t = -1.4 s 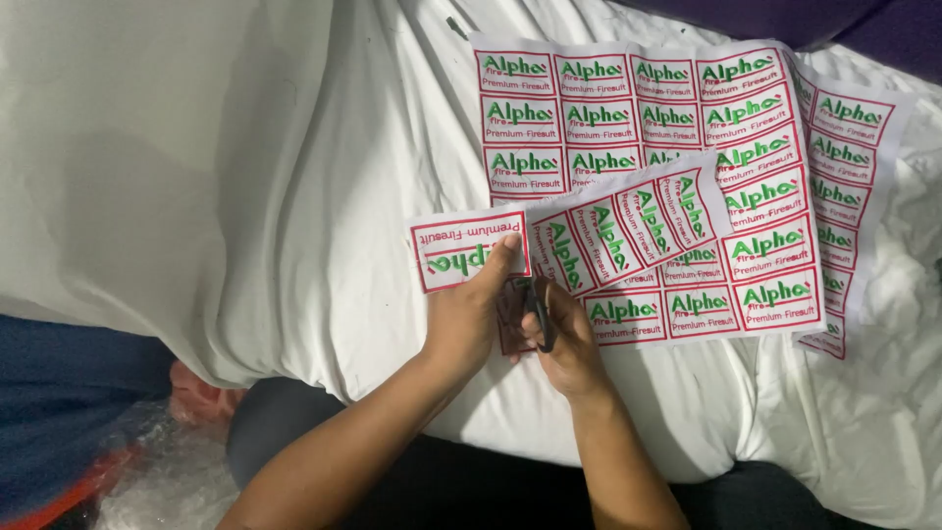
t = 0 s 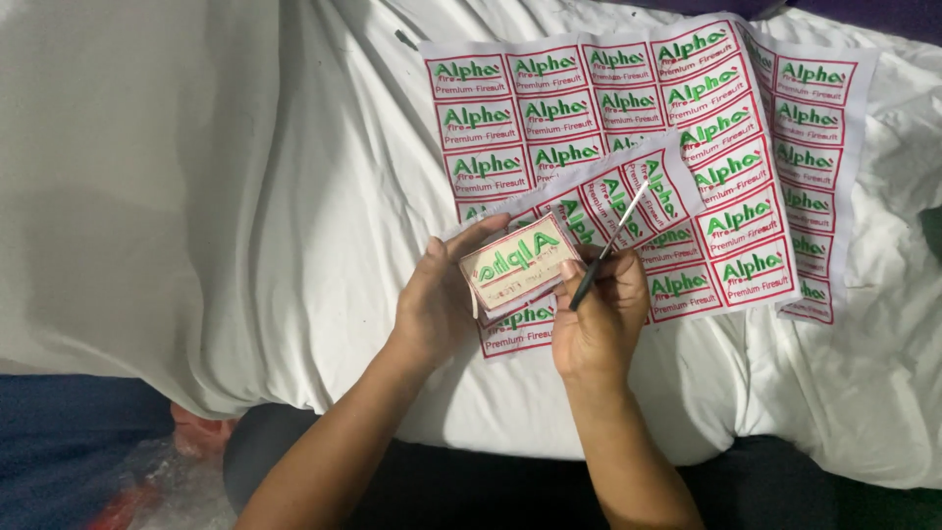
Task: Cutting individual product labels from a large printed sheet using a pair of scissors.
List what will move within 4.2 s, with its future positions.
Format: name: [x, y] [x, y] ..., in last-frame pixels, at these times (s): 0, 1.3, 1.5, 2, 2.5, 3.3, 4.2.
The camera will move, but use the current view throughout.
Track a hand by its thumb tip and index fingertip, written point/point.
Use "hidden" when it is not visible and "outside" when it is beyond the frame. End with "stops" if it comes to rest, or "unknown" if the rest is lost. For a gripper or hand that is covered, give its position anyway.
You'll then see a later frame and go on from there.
black-handled scissors: [605, 250] [534, 274] [510, 288] [501, 291] [496, 292] [490, 292] [486, 287]
single Alpha label: [521, 264] [450, 241] [429, 239] [422, 239] [417, 239] stops
left hand: [436, 236]/[507, 211] [498, 241]/[493, 241] [476, 223]/[480, 260] [476, 239]/[456, 224] [471, 242]/[449, 224] [461, 236]/[437, 229] [457, 241]/[435, 234]
right hand: [565, 264]/[596, 275] [506, 292]/[530, 290] [502, 320]/[501, 317] [502, 331]/[497, 327] [498, 329]/[493, 330] [493, 329]/[493, 331] [486, 327]/[492, 330]

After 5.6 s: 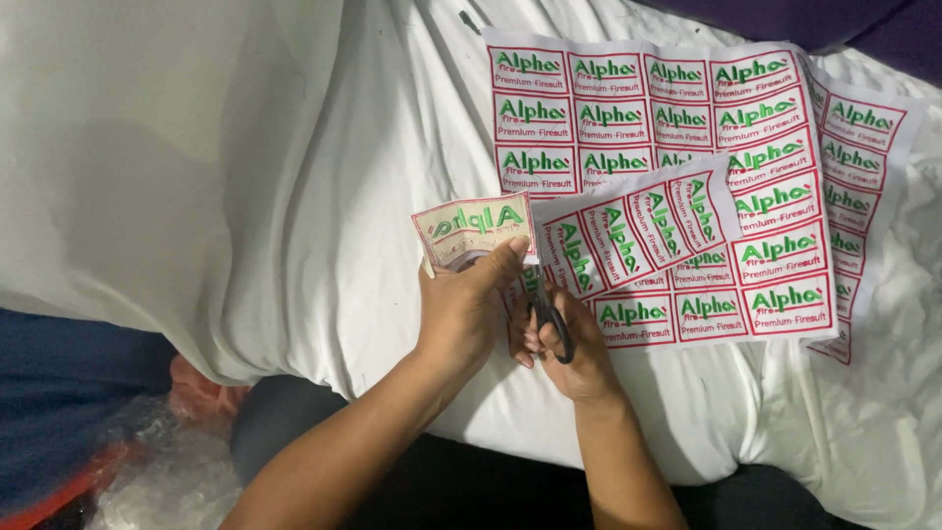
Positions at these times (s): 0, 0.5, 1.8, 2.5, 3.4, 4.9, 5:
single Alpha label: [475, 234] [477, 237] [488, 241] [490, 244] [493, 246] [496, 254] [497, 254]
left hand: [532, 241]/[511, 223] [533, 244]/[518, 239] [542, 244]/[533, 278] [542, 247]/[539, 275] [548, 245]/[542, 261] [536, 245]/[541, 296] [541, 253]/[542, 292]

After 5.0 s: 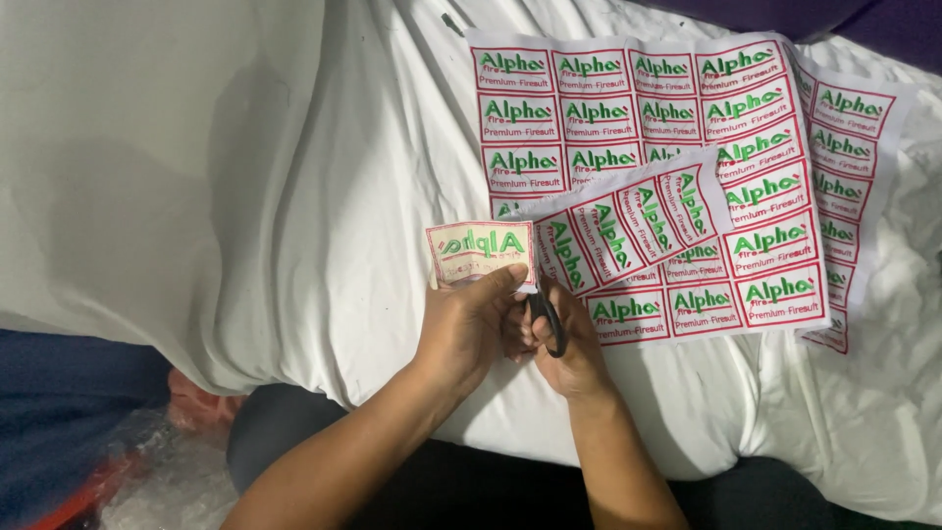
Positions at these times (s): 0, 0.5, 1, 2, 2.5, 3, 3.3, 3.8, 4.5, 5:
black-handled scissors: [537, 290] [540, 287] [540, 286] [540, 285] [541, 284] [610, 258] [625, 260] [602, 251] [555, 274] [540, 307]
single Alpha label: [481, 256] [484, 256] [485, 258] [484, 258] [486, 259] [524, 282] [526, 288] [519, 263] [486, 269] [475, 270]
left hand: [525, 253]/[529, 293] [528, 260]/[523, 292] [532, 263]/[528, 294] [528, 262]/[530, 295] [531, 264]/[527, 292] [556, 290]/[543, 273] [560, 290]/[548, 271] [537, 254]/[518, 201] [510, 270]/[510, 261] [519, 264]/[514, 264]
right hand: [533, 315]/[524, 318] [531, 317]/[523, 315] [532, 314]/[518, 312] [524, 315]/[522, 313] [530, 312]/[531, 314] [588, 277]/[588, 269] [588, 282]/[603, 276] [567, 269]/[593, 280] [531, 296]/[556, 299] [542, 342]/[529, 334]

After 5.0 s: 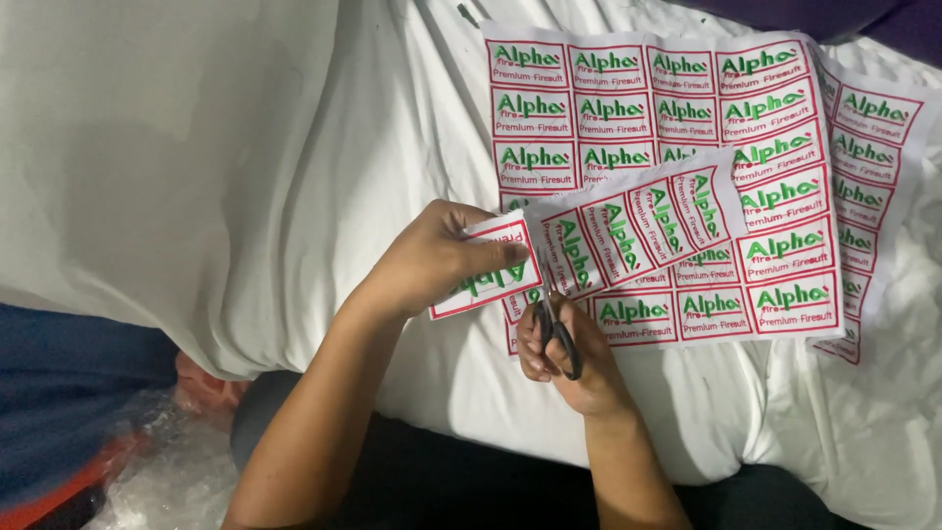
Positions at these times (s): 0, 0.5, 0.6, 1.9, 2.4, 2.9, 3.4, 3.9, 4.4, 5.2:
black-handled scissors: [548, 305] [544, 304] [543, 305] [535, 301] [549, 296] [590, 259] [602, 227] [618, 205] [603, 225] [608, 219]
single Alpha label: [483, 265] [482, 267] [483, 267] [478, 264] [481, 261] [505, 274] [520, 258] [537, 204] [512, 263] [546, 242]
left hand: [527, 261]/[523, 261] [524, 260]/[526, 254] [521, 261]/[523, 255] [513, 262]/[513, 258] [518, 256]/[519, 252] [546, 266]/[542, 261] [524, 271]/[533, 233] [543, 240]/[510, 188] [545, 269]/[530, 259] [563, 267]/[550, 216]
right hand: [548, 340]/[535, 332] [546, 341]/[535, 337] [544, 340]/[536, 337] [532, 336]/[541, 337] [543, 325]/[546, 332] [558, 279]/[587, 275] [565, 241]/[599, 251] [582, 212]/[616, 233] [570, 236]/[599, 246] [572, 228]/[605, 241]

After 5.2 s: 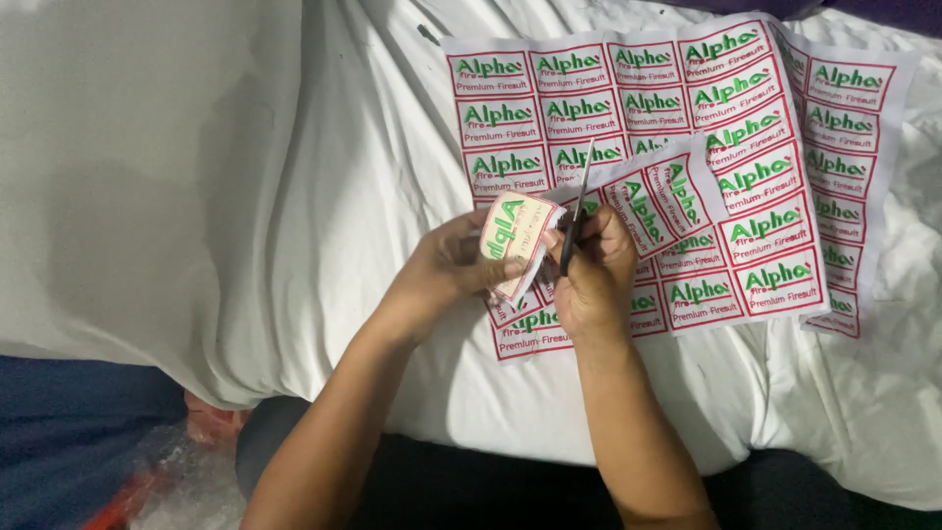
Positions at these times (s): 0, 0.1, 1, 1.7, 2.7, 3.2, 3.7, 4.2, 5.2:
black-handled scissors: [575, 216] [579, 214] [503, 275] stops
single Alpha label: [517, 246] [513, 240] [422, 188] [432, 194] [432, 194] [439, 198] [448, 204] [447, 204] [448, 215]
left hand: [532, 268]/[519, 219] [525, 263]/[517, 238] [466, 211]/[442, 195] [478, 217]/[455, 198] [476, 217]/[455, 200] [484, 223]/[466, 202] [490, 233]/[474, 210] [488, 232]/[472, 209] [479, 220]/[472, 201]
right hand: [541, 230]/[576, 239] [546, 227]/[575, 237] [507, 317]/[502, 308] [511, 310]/[507, 308] [508, 309]/[513, 308] stops

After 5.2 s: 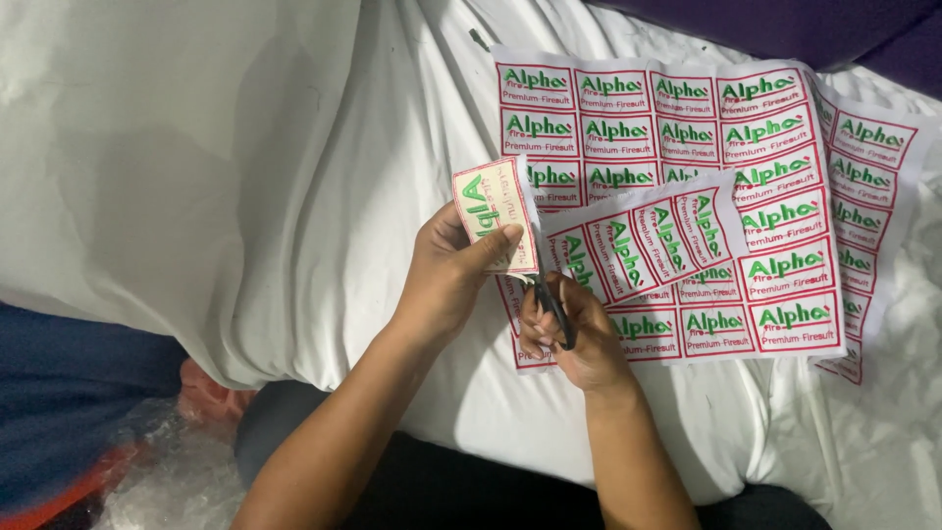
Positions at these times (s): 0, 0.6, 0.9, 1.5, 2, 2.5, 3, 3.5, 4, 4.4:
single Alpha label: [496, 218] [502, 223] [501, 223] [509, 232] [505, 234] [503, 242] [506, 243] [505, 244] [510, 250] [509, 251]
left hand: [528, 227]/[521, 208] [534, 232]/[527, 212] [534, 232]/[527, 215] [542, 245]/[531, 228] [532, 240]/[522, 223] [528, 228]/[519, 218] [531, 229]/[520, 220] [531, 229]/[521, 223] [537, 236]/[527, 225] [538, 237]/[526, 227]

